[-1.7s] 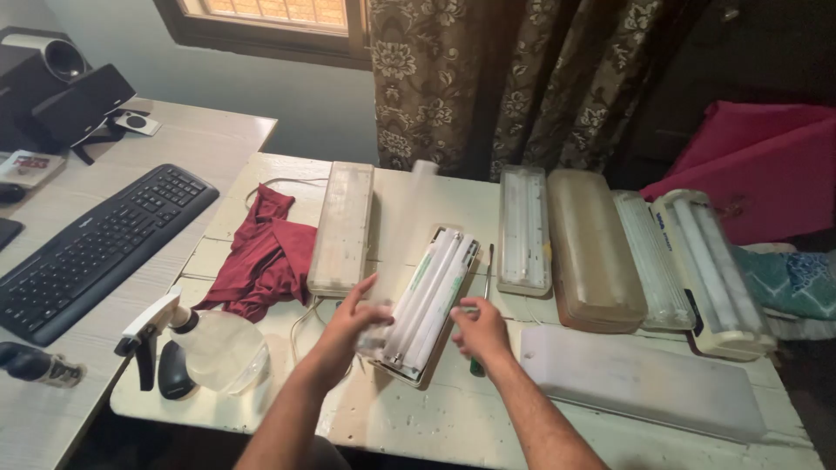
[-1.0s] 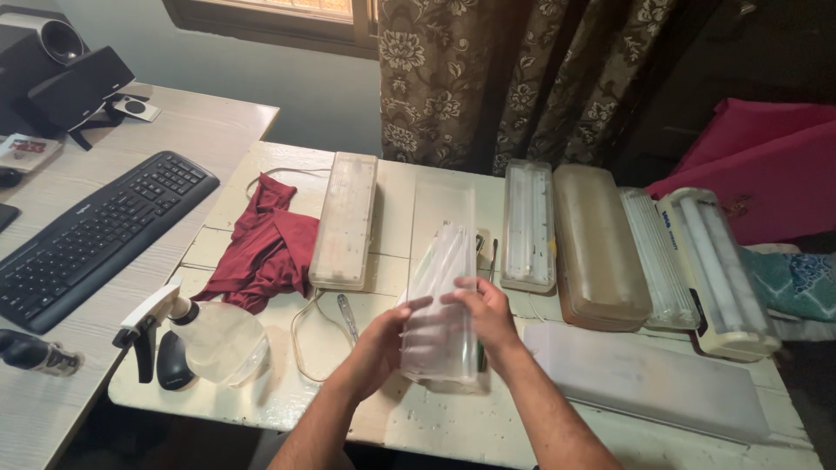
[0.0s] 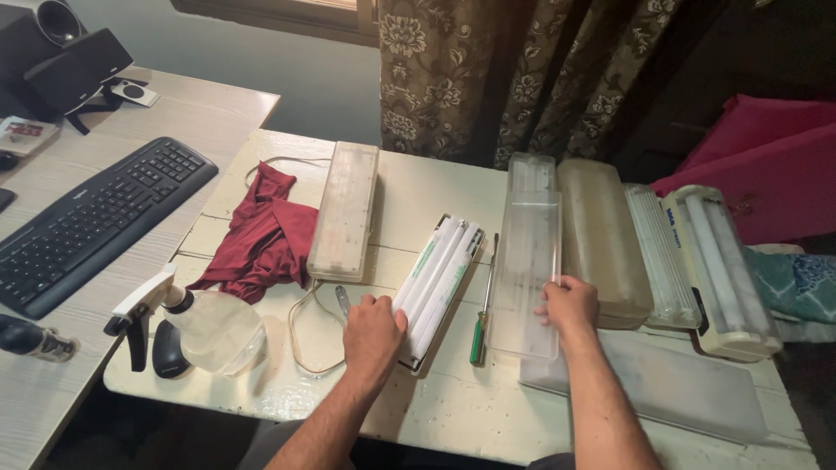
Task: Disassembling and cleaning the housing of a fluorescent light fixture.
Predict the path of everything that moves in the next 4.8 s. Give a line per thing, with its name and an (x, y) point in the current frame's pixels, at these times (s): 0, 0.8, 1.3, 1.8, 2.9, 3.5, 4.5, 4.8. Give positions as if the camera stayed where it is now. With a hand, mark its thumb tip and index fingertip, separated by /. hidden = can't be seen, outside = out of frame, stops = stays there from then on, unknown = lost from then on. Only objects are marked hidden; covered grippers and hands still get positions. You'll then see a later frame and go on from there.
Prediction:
clear plastic light cover: (528, 277) (526, 275) (506, 264) (506, 262) (509, 261) stops
white tube with green print: (418, 272) (415, 250) (495, 252) (488, 254) (488, 261) (485, 253) (494, 256) (492, 256)
plain white tube: (428, 281) (428, 281) (428, 281) (428, 281) (425, 250) (510, 260) (505, 263) (504, 264)
left hand: (400, 313)/(388, 311) (412, 287)/(399, 282) (500, 281)/(483, 274) (488, 297)/(488, 280) (425, 281)/(408, 279) (516, 292)/(498, 287) (440, 290)/(432, 288) (449, 304)/(436, 300)
right hand: (547, 287)/(544, 284) (544, 286)/(544, 280) (522, 278)/(524, 267) (524, 277)/(526, 266) (531, 276)/(528, 272) (528, 276)/(525, 272) (534, 277)/(533, 271) (534, 277)/(532, 271)

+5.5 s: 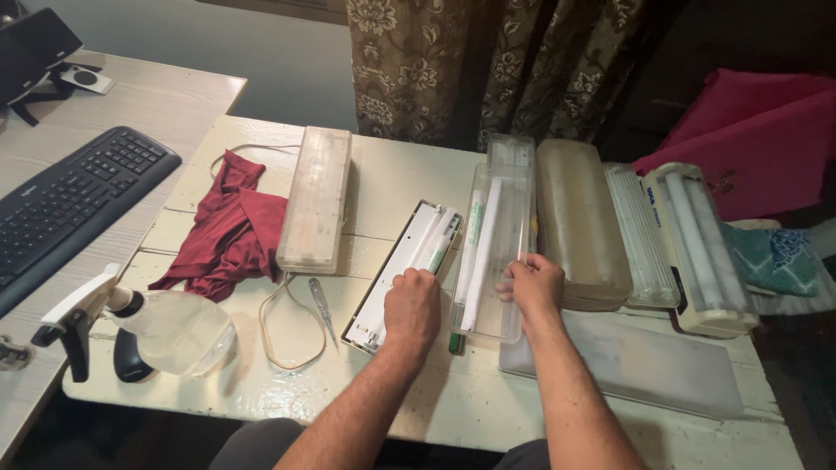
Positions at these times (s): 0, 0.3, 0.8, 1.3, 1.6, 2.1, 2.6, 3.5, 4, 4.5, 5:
clear plastic light cover: (491, 252) (491, 253) (486, 251) (476, 259) (477, 255) (478, 256) (487, 252) (481, 247) (498, 254) (492, 249) (511, 211)
white tube with green print: (469, 248) (468, 248) (462, 238) (452, 240) (454, 251) (455, 253) (464, 248) (458, 244) (475, 244) (468, 244) (487, 205)
plain white tube: (482, 253) (480, 254) (475, 241) (466, 238) (467, 255) (466, 258) (476, 253) (469, 243) (484, 247) (479, 251) (497, 211)
white tube with green print: (428, 264) (420, 260) (485, 271) (479, 262) (477, 269) (478, 271) (486, 267) (481, 248) (494, 261) (491, 262) (507, 224)
plain white tube: hidden hidden (416, 278) (416, 278) (424, 259) (420, 261) (425, 266) (495, 247) (508, 260) (505, 254) (519, 214)
left hand: (423, 298)/(420, 289) (413, 273)/(410, 268) (493, 283)/(475, 271) (489, 274)/(475, 261) (403, 277)/(394, 275) (408, 303)/(408, 296) (419, 296)/(413, 282) (501, 276)/(489, 258) (484, 291)/(483, 274) (465, 283)/(459, 279) (486, 242)/(475, 236)
right hand: (513, 266)/(511, 260) (511, 266)/(509, 262) (504, 265)/(505, 258) (494, 258)/(494, 257) (498, 258)/(497, 257) (498, 260)/(500, 257) (508, 257)/(508, 257) (504, 246)/(500, 261) (513, 253)/(513, 259) (515, 254)/(516, 251) (533, 258)/(539, 253)

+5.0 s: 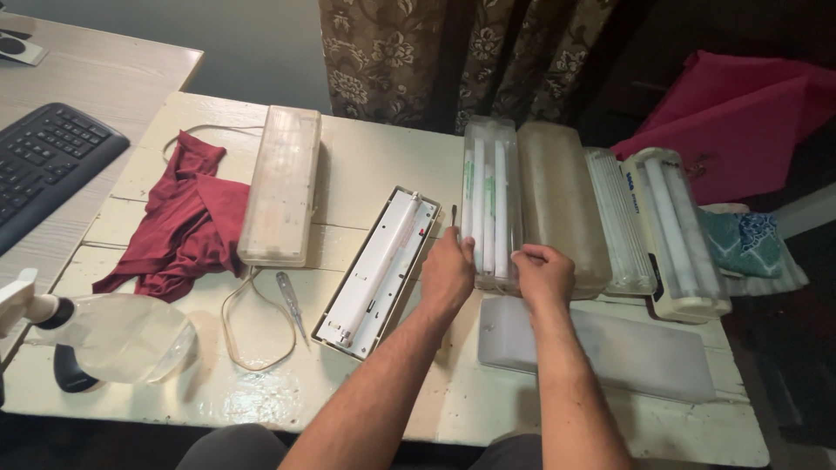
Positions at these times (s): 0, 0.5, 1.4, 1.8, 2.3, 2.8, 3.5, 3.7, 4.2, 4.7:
light fixture base with white plate: (378, 272) (378, 272) (378, 272) (377, 283) (376, 282) (379, 282) (375, 279) (375, 279) (333, 292) (337, 299)
white tube with metal caps: (381, 268) (381, 268) (381, 268) (374, 276) (373, 275) (377, 275) (374, 275) (374, 275) (329, 287) (329, 294)
left hand: (467, 239)/(455, 231) (469, 247)/(459, 233) (326, 317)/(320, 308) (332, 329)/(320, 309) (332, 333)/(319, 308) (348, 338)/(321, 345) (342, 336)/(328, 341) (341, 337)/(327, 341) (268, 342)/(255, 333) (237, 327)/(234, 319)
right hand: (514, 255)/(521, 249) (519, 257)/(530, 246) (355, 321)/(356, 311) (331, 327)/(361, 321) (343, 326)/(365, 316) (365, 332)/(383, 337) (346, 349)/(370, 329) (350, 349)/(371, 326) (335, 336)/(350, 318) (354, 320)/(364, 312)

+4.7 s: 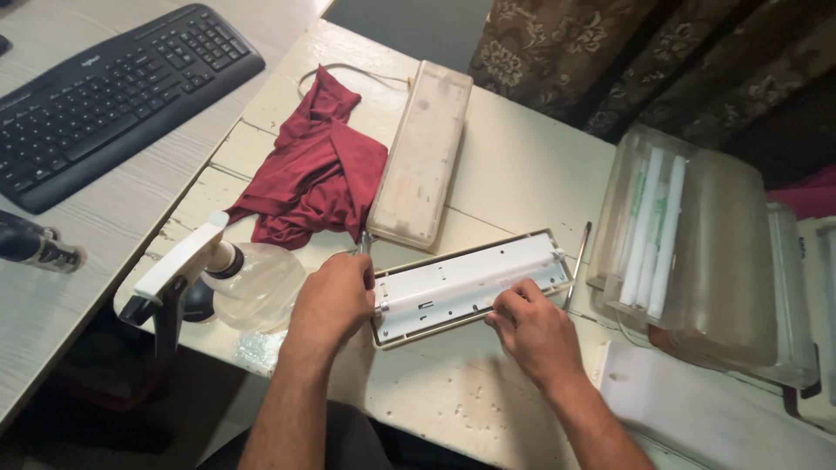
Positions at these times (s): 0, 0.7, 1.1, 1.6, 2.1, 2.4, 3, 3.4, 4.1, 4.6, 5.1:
light fixture base with white plate: (469, 289) (486, 303) (480, 300) (476, 303) (472, 293) (470, 289) (474, 288) stops
white tube with metal caps: (468, 283) (488, 303) (489, 298) (485, 300) (479, 293) (477, 288) (481, 288) (484, 287) stops
left hand: (369, 293)/(365, 283) (382, 288)/(393, 247) (393, 306)/(392, 280) (391, 305)/(388, 281) (386, 296)/(382, 275) (390, 301)/(389, 273) (391, 298)/(385, 277) stops
right hand: (487, 318)/(499, 312) (490, 346)/(505, 340) (411, 297)/(412, 274) (401, 298)/(403, 285) (398, 298)/(399, 281) (396, 296)/(401, 282) (405, 298)/(408, 283) (405, 295)/(408, 283) (409, 295)/(406, 279) (410, 296)/(413, 283) (408, 295)/(413, 282)

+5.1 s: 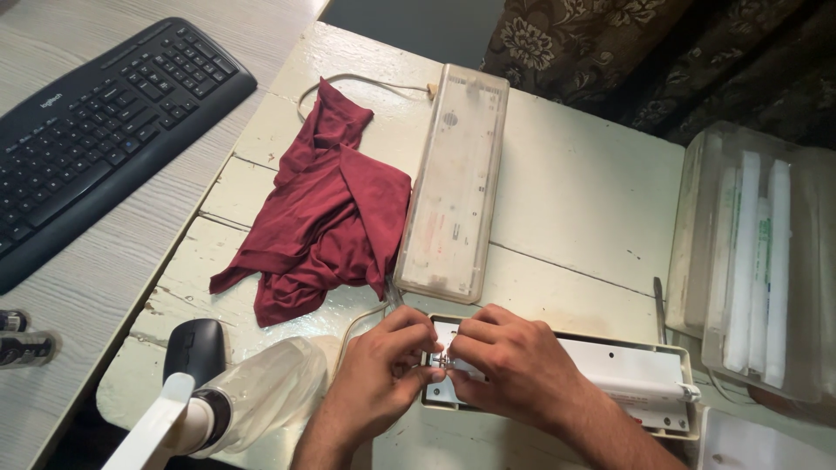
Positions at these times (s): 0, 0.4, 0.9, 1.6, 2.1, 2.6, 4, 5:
light fixture base with white plate: (559, 377) (559, 377) (559, 377) (561, 375) (531, 369) (551, 371) (508, 379) (546, 383)
white tube with metal caps: (572, 377) (573, 378) (574, 378) (577, 379) (545, 373) (572, 377) (539, 381) (571, 384)
left hand: (439, 374)/(430, 352) (439, 374)/(430, 352) (443, 376)/(434, 352) (445, 375)/(435, 353) (467, 380)/(473, 349) (507, 379)/(506, 362) (664, 431)/(679, 403) (690, 430)/(740, 393)
right hand: (460, 373)/(465, 358) (459, 374)/(466, 361) (456, 375)/(463, 358) (456, 377)/(468, 361) (587, 383)/(586, 345) (687, 410)/(682, 363) (696, 446)/(680, 403) (703, 431)/(689, 409)

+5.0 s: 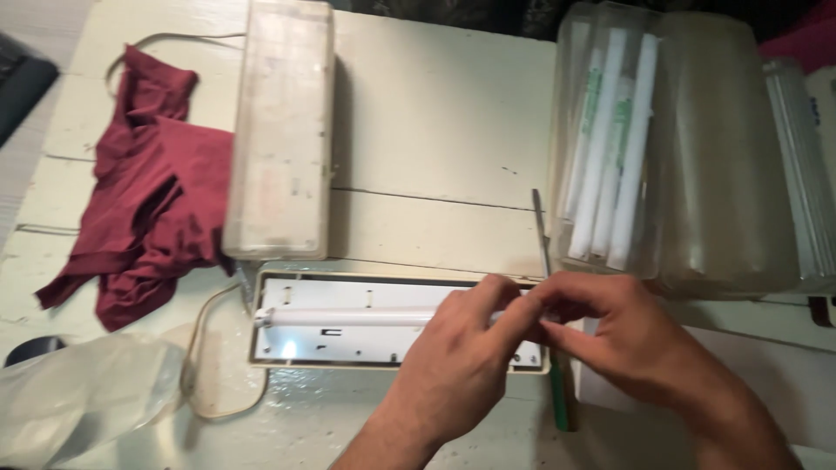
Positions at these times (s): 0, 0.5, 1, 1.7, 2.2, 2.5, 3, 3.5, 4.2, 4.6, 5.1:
white tube with metal caps: (398, 317) (496, 280) (574, 215) (644, 138) (657, 161) (644, 172) (636, 168) (634, 166) stops
left hand: (504, 337)/(539, 291) (422, 312)/(430, 289) (504, 312)/(505, 263) (513, 312)/(507, 293) (491, 300)/(493, 286) (486, 299)/(485, 285) (437, 285)/(434, 276) (370, 280)/(359, 255) (373, 353)/(403, 281) (370, 345)/(402, 279) (383, 333)/(397, 281)
right hand: (532, 335)/(523, 317) (601, 269)/(587, 254) (523, 275)/(508, 259) (584, 231)/(582, 210) (629, 224)/(658, 210) (628, 217)/(654, 206) (618, 212)/(639, 197) (614, 218)/(637, 186) (632, 217)/(646, 190) (619, 204)/(639, 183) (552, 320)/(543, 311)

